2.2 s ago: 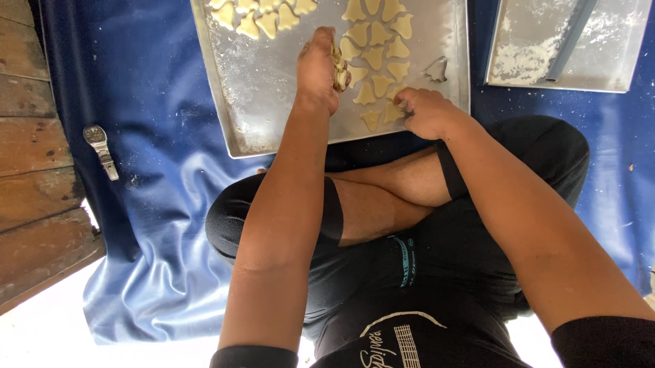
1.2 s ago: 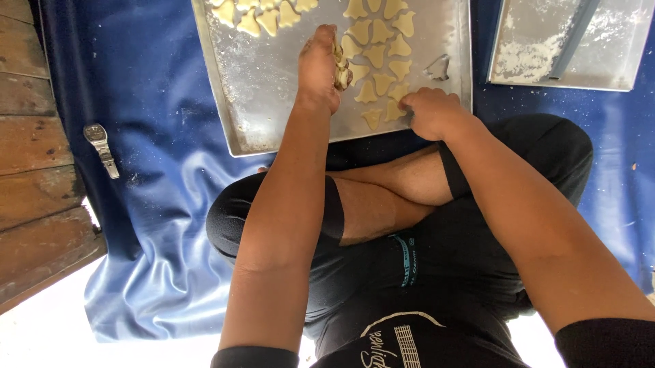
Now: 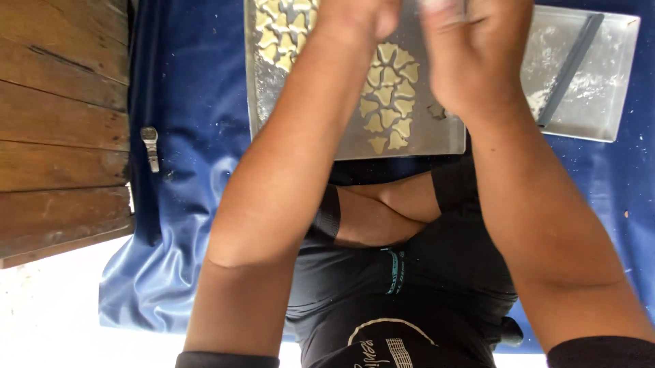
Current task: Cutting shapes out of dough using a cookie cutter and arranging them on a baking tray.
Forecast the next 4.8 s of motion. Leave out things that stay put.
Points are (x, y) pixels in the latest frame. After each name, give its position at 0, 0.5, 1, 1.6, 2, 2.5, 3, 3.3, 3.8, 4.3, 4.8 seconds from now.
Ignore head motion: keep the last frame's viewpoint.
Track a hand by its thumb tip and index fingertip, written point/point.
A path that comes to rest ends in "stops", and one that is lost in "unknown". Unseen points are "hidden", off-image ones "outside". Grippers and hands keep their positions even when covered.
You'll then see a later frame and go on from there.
lump of pale yellow dough: hidden (523, 160) (466, 231) (394, 322) outside outside outside (483, 207) (434, 26) (390, 83) (374, 101)

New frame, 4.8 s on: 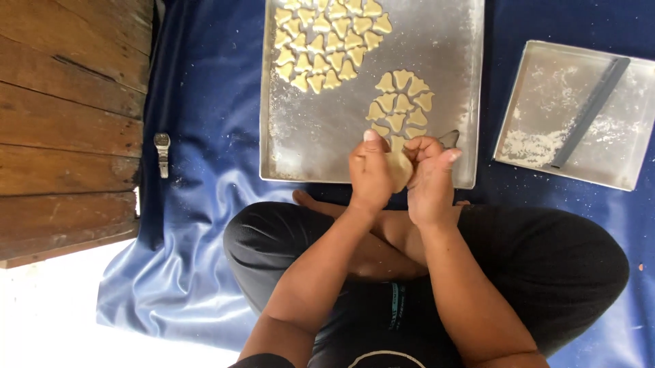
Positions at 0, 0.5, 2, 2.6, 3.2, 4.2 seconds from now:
lump of pale yellow dough: (398, 169) (404, 177) (395, 181) hidden hidden (401, 187)
left hand: (368, 135)/(390, 157) (393, 161)/(399, 181) (371, 149)/(385, 176) (396, 162)/(404, 182) (382, 150)/(391, 175) (386, 144)/(393, 179)
right hand: (460, 152)/(405, 151) (436, 161)/(405, 174) (403, 170)/(404, 146) (428, 158)/(401, 184) (399, 159)/(396, 187) (422, 157)/(414, 182)

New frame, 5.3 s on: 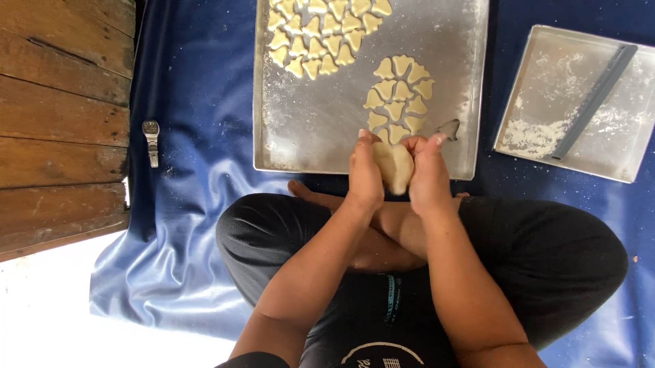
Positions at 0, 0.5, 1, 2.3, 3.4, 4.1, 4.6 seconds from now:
lump of pale yellow dough: (394, 167) (392, 171) (390, 174) hidden (404, 165) (397, 163) (412, 170)
left hand: (364, 130)/(384, 145) (398, 139)/(404, 164) (368, 132)/(376, 146) (405, 142)/(407, 168) (381, 132)/(398, 149) (375, 127)/(390, 152) (412, 151)/(406, 154)
right hand: (433, 137)/(402, 161) (419, 139)/(404, 166) (397, 146)/(394, 149) (425, 136)/(417, 139) (432, 130)/(409, 158) (445, 131)/(395, 139) (430, 135)/(422, 156)

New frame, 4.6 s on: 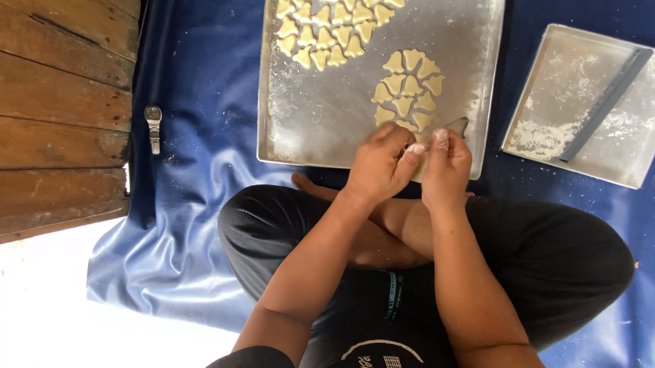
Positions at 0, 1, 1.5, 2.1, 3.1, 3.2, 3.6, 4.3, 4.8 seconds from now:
lump of pale yellow dough: (420, 166) (409, 171) (408, 173) (407, 161) (408, 165) (407, 163) (412, 170) (407, 178) (405, 156)
left hand: (421, 146)/(413, 150) (402, 128)/(401, 162) (394, 121)/(399, 152) (391, 122)/(392, 154) (397, 124)/(398, 152) (396, 126)/(399, 151) (408, 134)/(407, 157) (404, 132)/(405, 158) (376, 125)/(396, 151)
right hand: (439, 131)/(429, 152) (428, 135)/(414, 161) (412, 138)/(406, 144) (430, 132)/(416, 131) (423, 133)/(417, 151) (420, 135)/(419, 153) (422, 138)/(415, 159) (414, 140)/(413, 163) (426, 133)/(410, 154)

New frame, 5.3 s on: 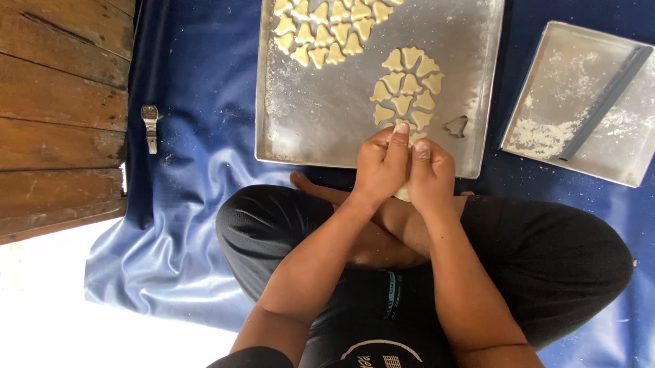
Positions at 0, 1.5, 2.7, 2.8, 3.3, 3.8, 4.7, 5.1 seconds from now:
lump of pale yellow dough: (404, 186) (415, 162) (412, 175) (411, 171) (407, 160) (410, 168) (414, 185) (408, 168)
left hand: (401, 124)/(404, 160) (394, 137)/(399, 162) (398, 135)/(398, 154) (401, 136)/(402, 159) (388, 134)/(398, 160) (415, 146)/(412, 163) (410, 140)/(413, 162) (392, 127)/(399, 157)
right hand: (430, 137)/(409, 167) (458, 137)/(436, 123) (409, 152)/(408, 156) (419, 144)/(412, 160) (429, 131)/(411, 146) (426, 142)/(422, 166) (440, 136)/(417, 156) (436, 135)/(418, 169)

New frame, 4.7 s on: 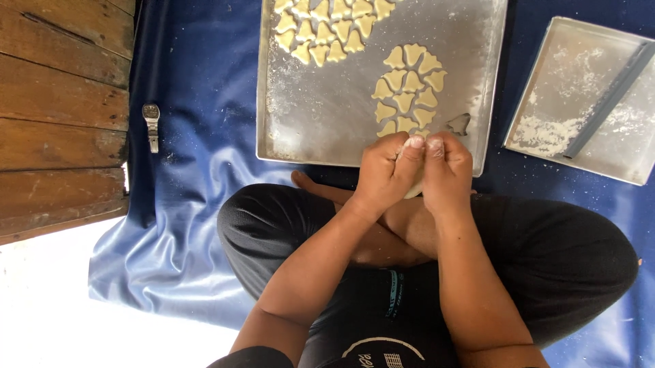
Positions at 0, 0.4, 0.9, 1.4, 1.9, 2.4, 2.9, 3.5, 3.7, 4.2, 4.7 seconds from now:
lump of pale yellow dough: (416, 184) (410, 166) (406, 174) (415, 151) (395, 157) (323, 110) (322, 118) (322, 118) (322, 118) (319, 117) (331, 126)
large metal baking tray: (381, 53) (381, 53) (381, 53) (381, 53) (381, 53) (381, 53) (381, 56) (393, 47) (382, 44) stops
left hand: (412, 139)/(415, 161) (394, 126)/(401, 155) (399, 126)/(400, 138) (389, 118)/(394, 135) (382, 124)/(379, 133) (298, 106)/(301, 86) (262, 143)/(261, 144) (271, 142)/(269, 131) (267, 144)/(260, 129) (312, 127)/(302, 95) (318, 118)/(317, 115)
right hand: (443, 135)/(418, 155) (438, 133)/(419, 168) (407, 168)/(417, 129) (444, 130)/(426, 137) (403, 137)/(399, 147) (337, 111)/(341, 94) (461, 116)/(478, 99) (479, 118)/(504, 87) (524, 95)/(533, 88) (586, 133)/(615, 140) (613, 124)/(614, 130)

